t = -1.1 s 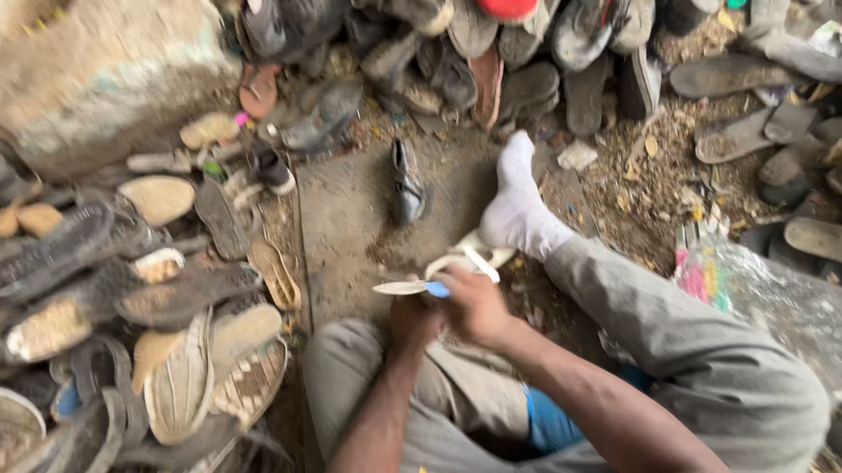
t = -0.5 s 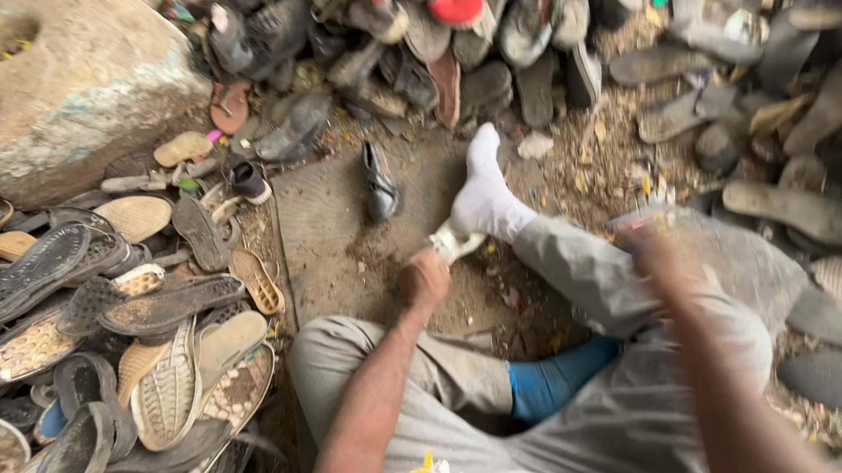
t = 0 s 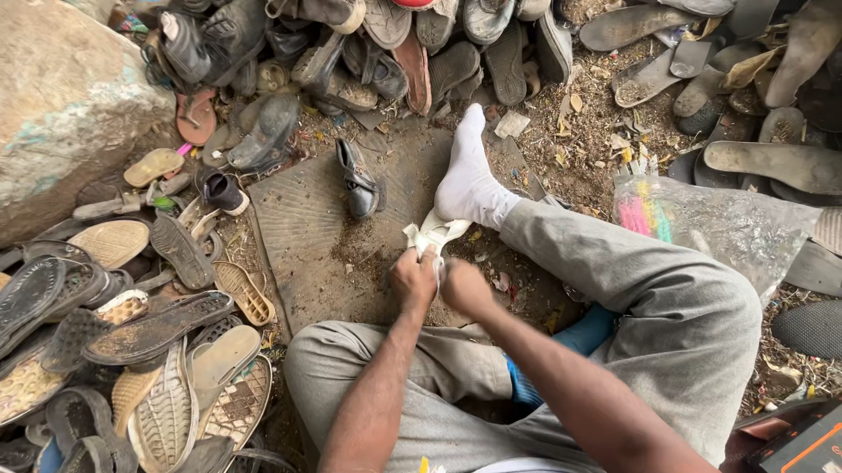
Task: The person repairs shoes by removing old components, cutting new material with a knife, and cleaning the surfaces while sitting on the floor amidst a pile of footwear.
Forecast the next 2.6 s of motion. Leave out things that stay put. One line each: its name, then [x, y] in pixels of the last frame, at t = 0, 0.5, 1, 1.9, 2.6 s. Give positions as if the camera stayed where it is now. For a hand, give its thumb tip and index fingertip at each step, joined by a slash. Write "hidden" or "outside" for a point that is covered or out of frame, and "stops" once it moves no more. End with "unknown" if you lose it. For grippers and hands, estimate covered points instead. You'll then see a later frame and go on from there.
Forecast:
white strappy sandal: [433, 240] [447, 247] [450, 254] [479, 250] [418, 243]
small knife: hidden hidden [479, 293] [480, 306] [493, 251]
left hand: [430, 246]/[428, 260] [439, 246]/[446, 261] [439, 243]/[449, 244] [472, 279]/[471, 272] [463, 235]/[459, 250]
right hand: [444, 271]/[447, 278] [468, 300]/[473, 300] [482, 314]/[492, 311] [485, 308]/[484, 317] [498, 260]/[504, 266]

